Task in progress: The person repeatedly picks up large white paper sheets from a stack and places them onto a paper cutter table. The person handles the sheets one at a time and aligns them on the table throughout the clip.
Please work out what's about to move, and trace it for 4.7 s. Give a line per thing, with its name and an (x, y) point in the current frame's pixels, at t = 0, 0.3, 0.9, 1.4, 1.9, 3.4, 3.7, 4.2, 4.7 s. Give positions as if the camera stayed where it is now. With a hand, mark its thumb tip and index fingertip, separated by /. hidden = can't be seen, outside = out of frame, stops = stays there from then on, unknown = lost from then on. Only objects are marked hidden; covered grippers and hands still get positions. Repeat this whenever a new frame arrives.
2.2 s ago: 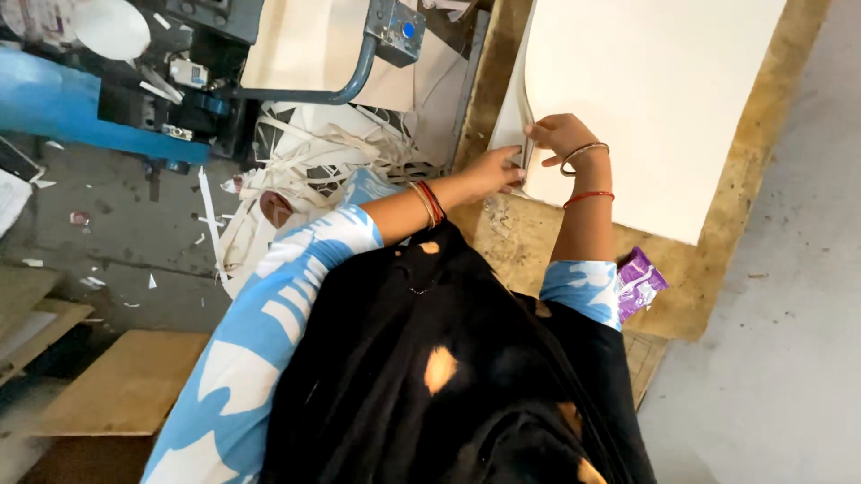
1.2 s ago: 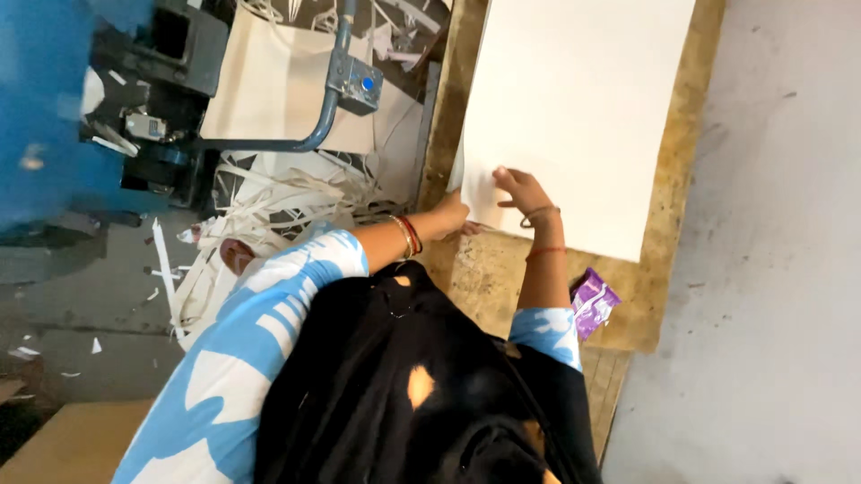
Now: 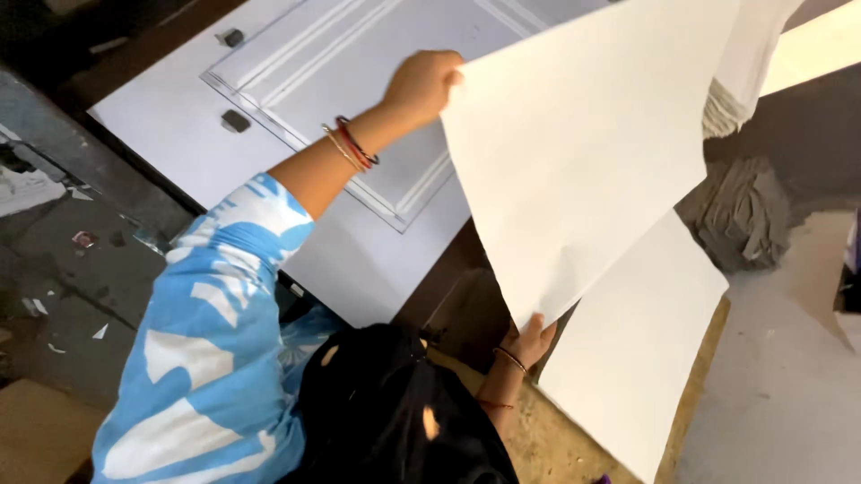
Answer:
large white paper sheet: (592, 134) (454, 61) (385, 62) (436, 87) (436, 87) (436, 87) (436, 87) hidden hidden
large white paper sheet: (643, 343) (643, 343) (643, 343) (643, 343) (643, 306) (667, 313) (640, 297) (620, 124) (410, 10)
left hand: (460, 77)/(457, 80) (283, 48)/(268, 53) (206, 90)/(191, 88) (130, 64)/(76, 18) unknown
right hand: (541, 315)/(554, 301) (482, 243)/(485, 231) (510, 294)/(511, 282) (566, 349)/(565, 347) (541, 312)/(551, 320) (648, 451)/(640, 447) (592, 429)/(589, 434) (588, 308)/(588, 300) (457, 201)/(456, 201)

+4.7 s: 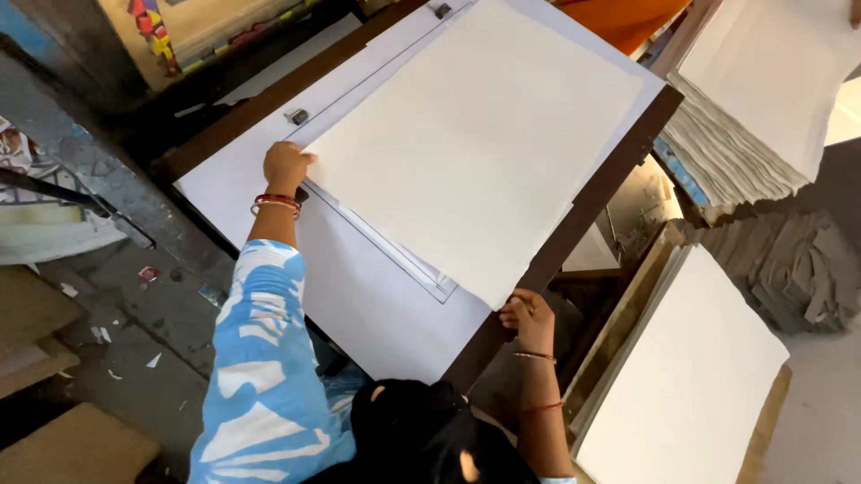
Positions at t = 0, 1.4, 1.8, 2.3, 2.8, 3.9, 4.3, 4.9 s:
large white paper sheet: (482, 141) (457, 223) hidden hidden hidden hidden hidden hidden
large white paper sheet: (686, 376) (685, 377) (703, 400) (701, 391) (687, 386) (633, 194) (512, 137) (441, 141)
left hand: (314, 154)/(299, 150) (364, 287)/(371, 278) (573, 371)/(583, 351) (597, 402)/(601, 391) (612, 421)/(605, 408) (507, 185)/(507, 183) (344, 138)/(334, 141) (281, 148)/(269, 151)
right hand: (517, 295)/(515, 292) (595, 379)/(605, 395) (622, 388)/(629, 407) (614, 384)/(630, 407) (610, 390)/(609, 401) (643, 373)/(636, 364) (530, 280)/(544, 269) (508, 295)/(514, 283)

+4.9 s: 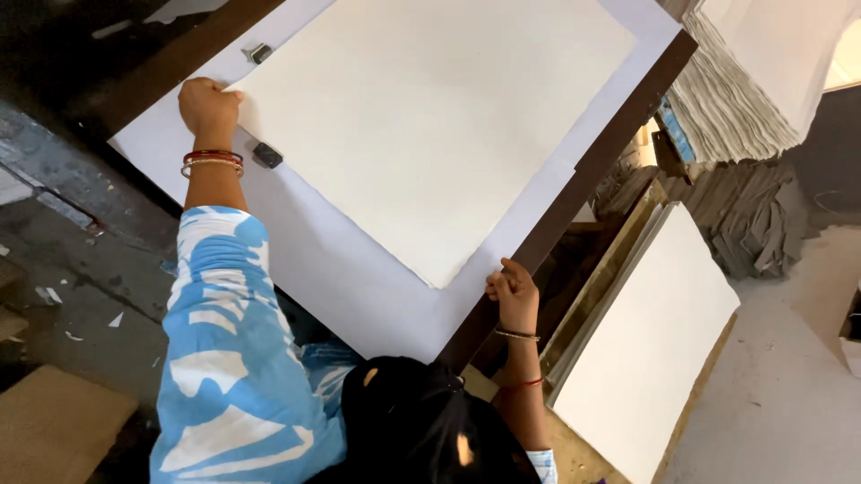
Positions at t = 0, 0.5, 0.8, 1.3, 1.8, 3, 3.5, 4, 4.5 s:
large white paper sheet: (437, 108) (489, 144) (489, 144) (489, 144) (489, 144) (489, 144) (489, 144) hidden hidden
large white paper sheet: (648, 336) (648, 336) (669, 311) (660, 336) (667, 331) (637, 304) (652, 266) (527, 68) (443, 71)
left hand: (243, 97)/(227, 100) (166, 103)/(135, 77) unknown
right hand: (498, 274)/(503, 261) (583, 317)/(588, 318) (563, 326)/(578, 339) (580, 325)/(589, 340) (577, 318)/(595, 332) (627, 437)/(636, 445) (599, 391)/(600, 384) (558, 229)/(554, 228) (561, 316)/(557, 314)

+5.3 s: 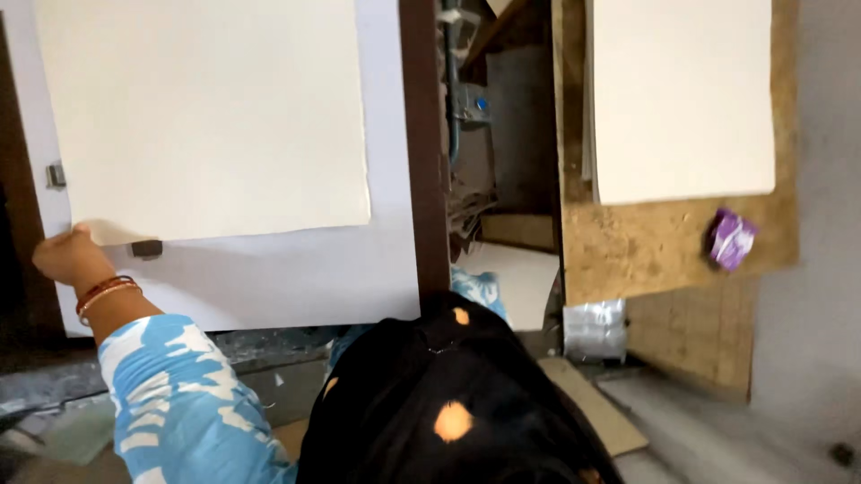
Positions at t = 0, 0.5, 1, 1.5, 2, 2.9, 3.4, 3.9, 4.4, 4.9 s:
large white paper sheet: (209, 94) (227, 77) hidden hidden hidden hidden hidden hidden hidden hidden
large white paper sheet: (683, 87) (683, 87) (725, 72) (752, 97) (733, 95) (733, 65) (724, 47) (725, 42) (718, 59) (725, 63)
right hand: (548, 379)/(540, 377) (590, 192)/(589, 193) (607, 135)/(628, 137) (629, 141)/(646, 151) (597, 155)/(623, 153) (597, 145)/(624, 144) (600, 143)/(613, 140) (601, 141)/(614, 139) (595, 147)/(616, 135) (592, 148)/(615, 136)

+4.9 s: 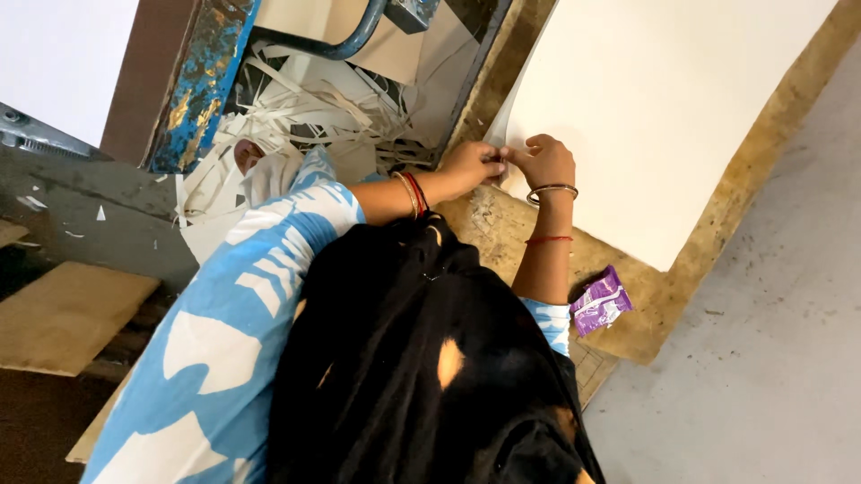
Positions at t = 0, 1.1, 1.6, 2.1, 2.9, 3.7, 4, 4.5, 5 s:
large white paper sheet: (652, 108) (649, 118) (680, 172) (681, 170) outside hidden hidden outside outside
large white paper sheet: hidden hidden hidden (658, 95) (658, 95) (658, 95) (658, 95) (658, 95) (655, 75)
left hand: (503, 166)/(505, 162) (432, 137)/(437, 141) (480, 108)/(478, 112) outside outside outside outside outside outside
right hand: (502, 152)/(531, 147) (594, 262)/(593, 262) (594, 269)/(598, 260) (597, 245)/(603, 217) (260, 68)/(284, 37) (183, 61)/(236, 9) (190, 52)/(241, 5) (479, 104)/(477, 97) (496, 128)/(524, 135)

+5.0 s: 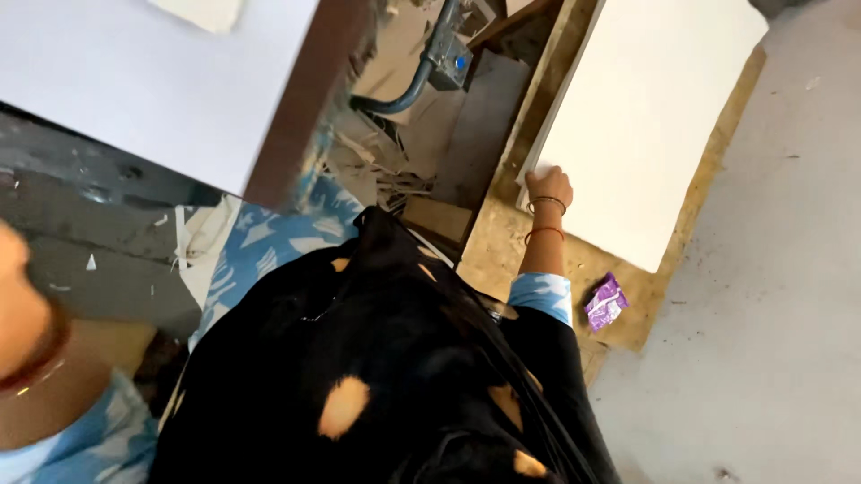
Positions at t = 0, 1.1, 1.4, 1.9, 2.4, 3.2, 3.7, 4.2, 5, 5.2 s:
large white paper sheet: (648, 121) (649, 146) (646, 144) (640, 111) (591, 104) outside outside outside outside hidden
left hand: (142, 88)/(101, 35) (499, 200)/(505, 186) (509, 205)/(513, 195) (524, 210)/(534, 197) (465, 97)/(469, 101) outside outside outside unknown
right hand: (526, 172)/(550, 178) (525, 181)/(546, 188) (531, 182)/(546, 184) (577, 191)/(569, 191) (578, 247)/(590, 248) (350, 49)/(376, 20) (290, 68)/(320, 56) (256, 72)/(283, 35) (522, 86)/(519, 85) (496, 110)/(507, 117)

